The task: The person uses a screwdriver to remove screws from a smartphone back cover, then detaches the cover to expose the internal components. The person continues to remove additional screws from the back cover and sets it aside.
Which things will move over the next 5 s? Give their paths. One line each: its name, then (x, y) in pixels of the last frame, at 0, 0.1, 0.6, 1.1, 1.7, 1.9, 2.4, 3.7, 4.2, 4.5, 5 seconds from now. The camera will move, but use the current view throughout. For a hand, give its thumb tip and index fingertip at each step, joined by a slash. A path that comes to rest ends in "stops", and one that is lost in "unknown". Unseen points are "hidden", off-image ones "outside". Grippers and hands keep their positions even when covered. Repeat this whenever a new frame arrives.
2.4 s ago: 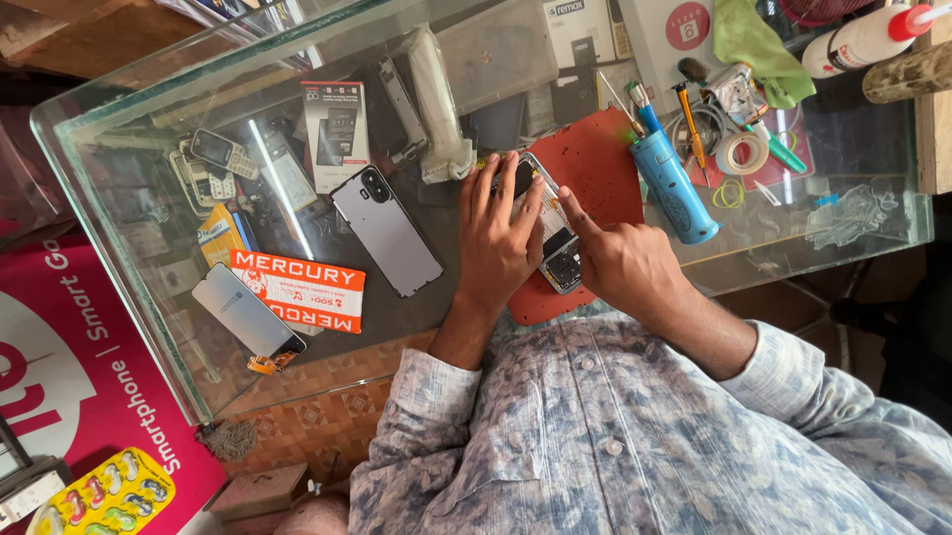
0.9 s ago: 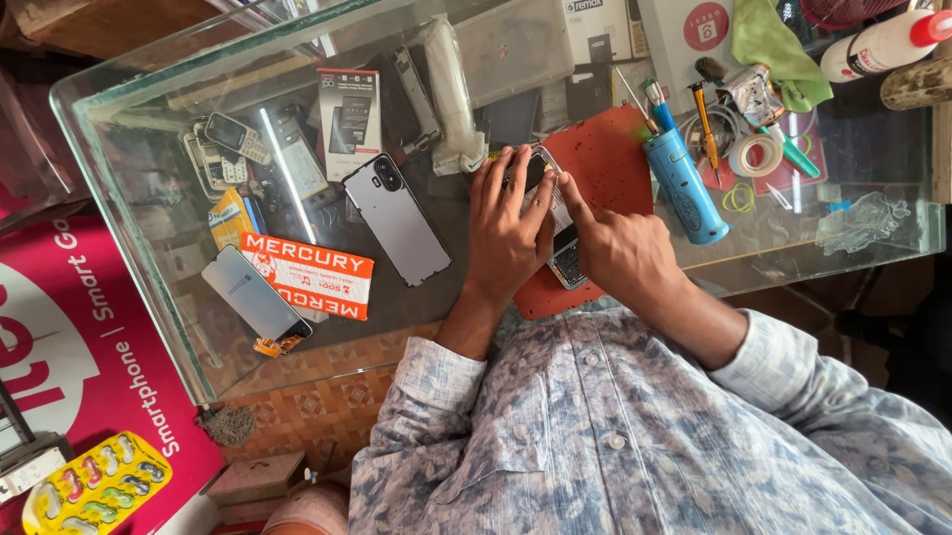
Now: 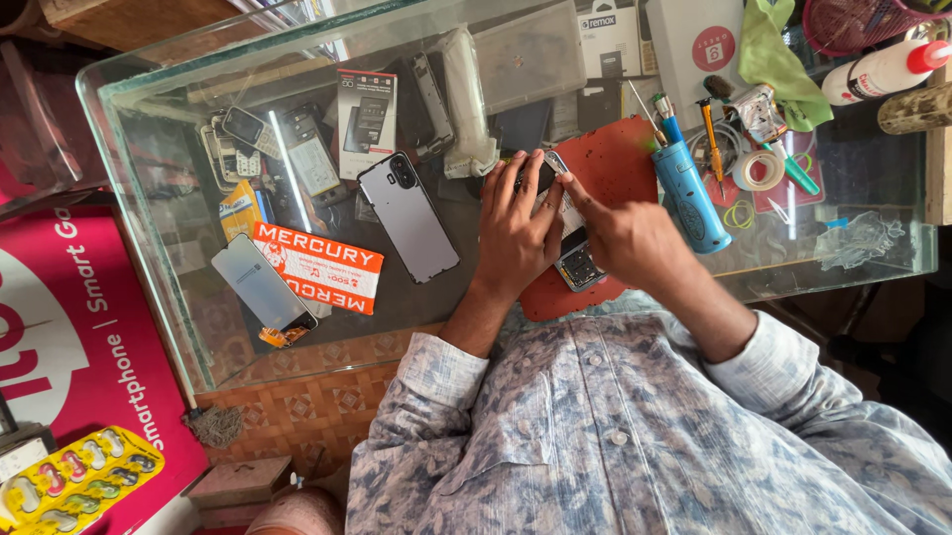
thin metal pry tool: (562, 172) (576, 201) (626, 272) (674, 232) (668, 245) (623, 232) (645, 200) (646, 211) (656, 199) (652, 202) (662, 196)
left hand: (554, 208)/(558, 174) (553, 207)/(559, 176) (551, 251)/(576, 237) (468, 232)/(425, 178) (564, 213)/(527, 154) (566, 212)/(536, 163) (565, 244)/(517, 179) (568, 225)/(535, 169) (457, 217)/(390, 202) (447, 222)/(363, 203) (447, 217)/(378, 193)
right hand: (591, 227)/(566, 172) (600, 224)/(571, 169) (631, 296)/(601, 261) (686, 273)/(677, 229) (647, 273)/(679, 216) (581, 294)/(657, 206) (619, 241)/(655, 171) (647, 222)/(648, 197) (660, 211)/(664, 192) (660, 210)/(666, 191) (655, 206)/(662, 189)

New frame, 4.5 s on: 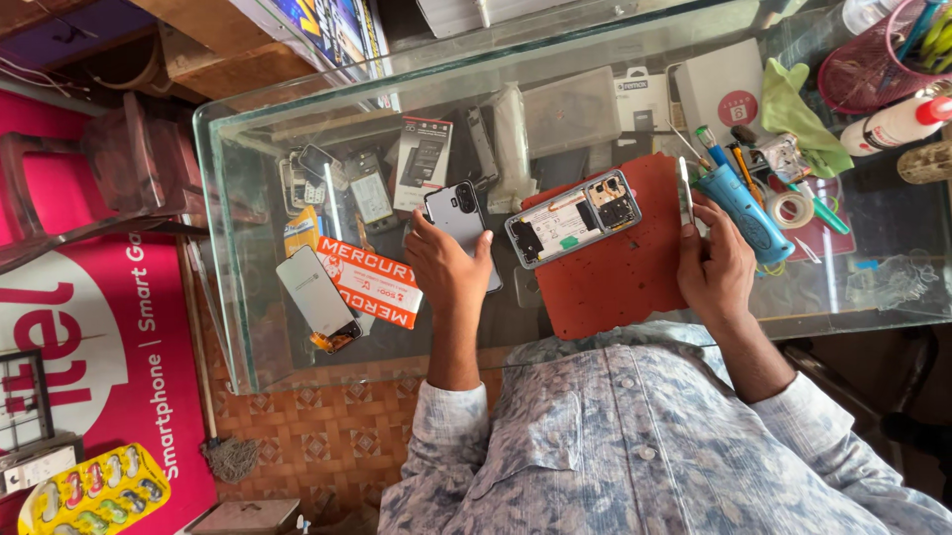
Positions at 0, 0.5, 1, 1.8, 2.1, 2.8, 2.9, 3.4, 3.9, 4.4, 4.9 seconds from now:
grey smartphone back cover: (463, 233) (468, 221) (462, 215) (476, 188) (468, 200) (469, 204) stops
blue electric screwdriver: (744, 214) (744, 214) (755, 177) (639, 336) stops
left hand: (489, 233)/(416, 210) (488, 230)/(429, 204) (484, 222)/(438, 206) (466, 221)/(513, 158) (472, 243)/(508, 151) (467, 252)/(509, 157) (469, 253)/(510, 157) (470, 254)/(509, 156) stops
right hand: (690, 226)/(695, 210) (685, 221)/(692, 206) (739, 199)/(775, 171) (636, 363)/(632, 303) (632, 366)/(633, 308) stops

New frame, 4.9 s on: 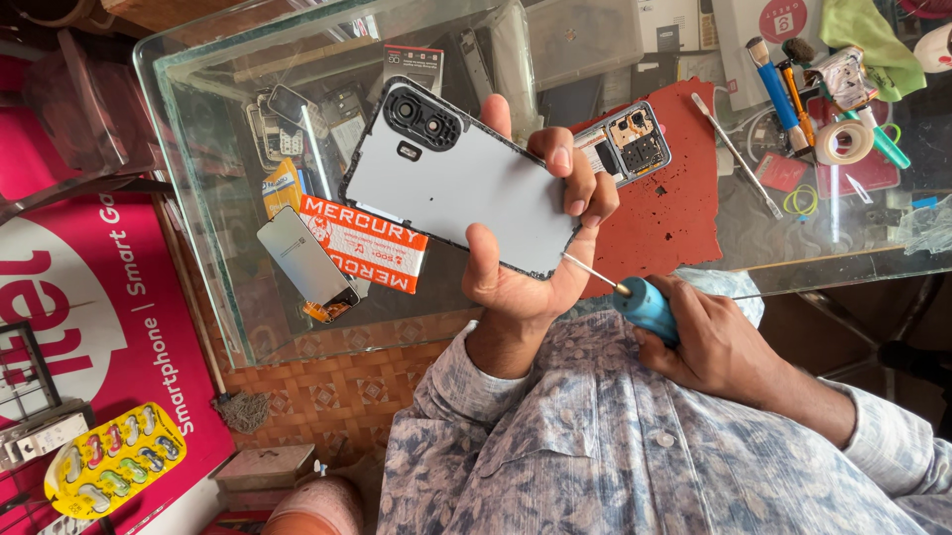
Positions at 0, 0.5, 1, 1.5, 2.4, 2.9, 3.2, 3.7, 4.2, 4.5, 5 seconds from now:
grey smartphone back cover: (460, 178) (452, 171) (603, 171) (576, 108) (546, 117) (529, 120) (525, 119) (530, 122) stops
blue electric screwdriver: (652, 312) (654, 313) (733, 241) (713, 245) (673, 306) stops
left hand: (463, 238)/(504, 110) (461, 224)/(499, 99) (625, 221)/(643, 209) (604, 214)/(626, 205) (600, 246)/(636, 225) (594, 243)/(631, 218) (592, 236)/(633, 210) (598, 236)/(638, 211) (602, 240)/(637, 217) (601, 240)/(640, 212) (603, 239)/(641, 207)
right hand: (640, 338)/(650, 277) (644, 341)/(656, 283) (677, 255)/(708, 220) (685, 266)/(709, 214) (659, 333)/(681, 271) stops

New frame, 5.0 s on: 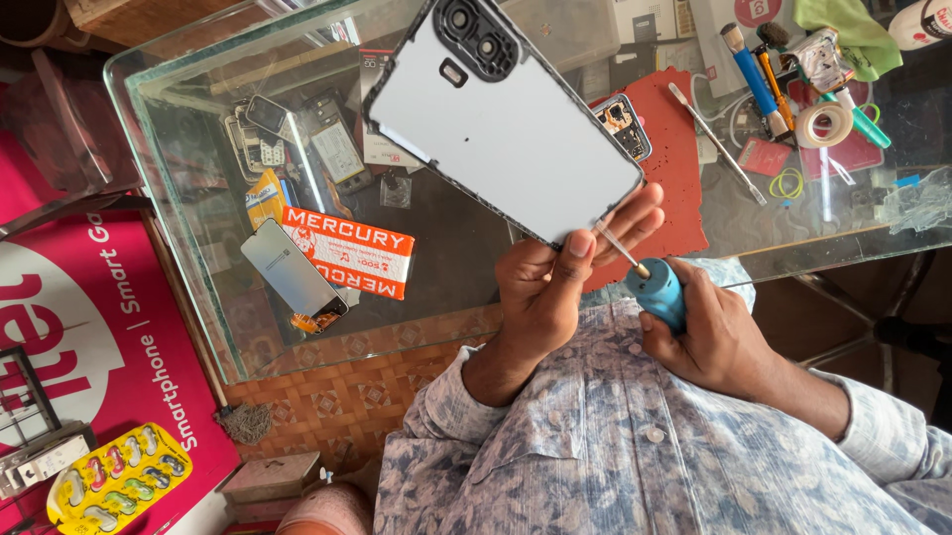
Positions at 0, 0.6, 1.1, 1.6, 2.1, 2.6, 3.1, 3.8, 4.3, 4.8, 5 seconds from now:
grey smartphone back cover: (504, 122) (502, 124) (502, 127) (494, 133) (500, 127) (511, 128) (508, 122) (488, 137) (532, 140) (581, 183) (574, 213)
blue electric screwdriver: (660, 296) (660, 294) (662, 296) (663, 295) (665, 294) (665, 292) (659, 289) (692, 265) (757, 143) (772, 160) (772, 160)
left hand: (580, 234)/(616, 200) (579, 236)/(615, 201) (583, 237)/(616, 193) (581, 237)/(609, 189) (584, 241)/(615, 211) (593, 244)/(620, 223) (581, 226)/(592, 209) (571, 213)/(587, 187) (582, 219)/(603, 214) (613, 234)/(616, 223) (615, 232)/(616, 219)
right hand: (647, 320)/(669, 262) (649, 319)/(667, 263) (651, 319)/(670, 264) (650, 321)/(671, 263) (653, 319)/(673, 262) (652, 317)/(672, 262) (648, 313)/(663, 259) (676, 283)/(684, 243) (750, 163)/(789, 122) (632, 223)/(648, 221) (634, 212)/(651, 216)

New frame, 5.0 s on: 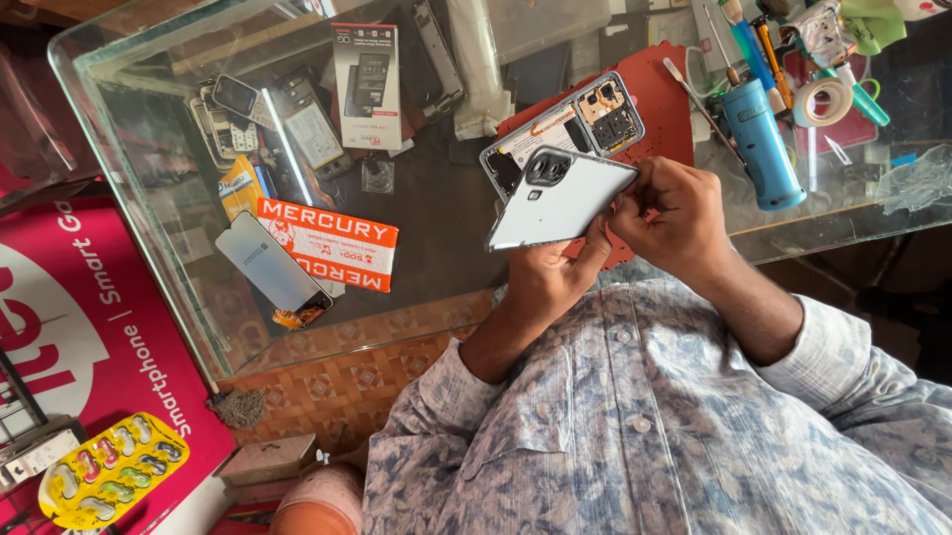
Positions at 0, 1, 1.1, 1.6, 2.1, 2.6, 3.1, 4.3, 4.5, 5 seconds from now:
grey smartphone back cover: (562, 201) (592, 252) (587, 252) (559, 238) (558, 218) (531, 200) (570, 258) (540, 214) (537, 186) (721, 130)
left hand: (604, 221)/(605, 207) (622, 232)/(619, 216) (623, 232)/(619, 216) (620, 235)/(611, 214) (618, 222)/(620, 224) (606, 229)/(603, 243) (623, 248)/(622, 224) (613, 240)/(612, 246) (598, 238)/(604, 244) (592, 233)/(584, 212)
right hand: (625, 197)/(642, 201) (644, 193)/(653, 200) (645, 192)/(655, 199) (632, 201)/(641, 200) (635, 199)/(650, 197) (670, 173)/(670, 172) (648, 206)/(653, 211) (683, 177)/(691, 205) (665, 188)/(674, 219) (688, 214)/(679, 212)

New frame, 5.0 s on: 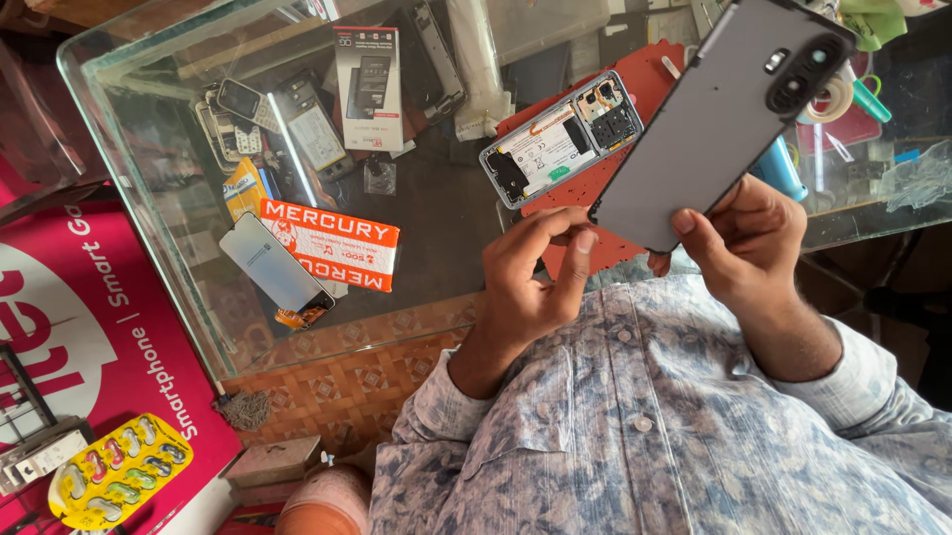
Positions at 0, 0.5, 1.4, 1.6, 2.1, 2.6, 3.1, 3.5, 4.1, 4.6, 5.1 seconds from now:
grey smartphone back cover: (717, 131) (691, 171) (689, 166) (687, 157) (572, 203) (618, 269) (640, 271) (634, 265) (600, 270) stops
left hand: (589, 233)/(582, 213) (590, 244)/(586, 227) (592, 247)/(584, 243) (581, 243)/(586, 240) (516, 215)/(521, 187) (611, 259)/(621, 233) (627, 267)/(645, 246) (627, 258)/(638, 235) (624, 257)/(627, 240) (622, 251)/(628, 237) (620, 243)/(624, 226)
right hand: (686, 215)/(676, 213) (660, 239)/(667, 243) (656, 243)/(656, 243) (664, 237)/(658, 232) (643, 271)/(644, 246) (636, 237)/(640, 218) (659, 248)/(659, 243) (648, 253)/(659, 235) (658, 240)/(652, 230) (630, 243)/(649, 233) (633, 227)/(656, 229)

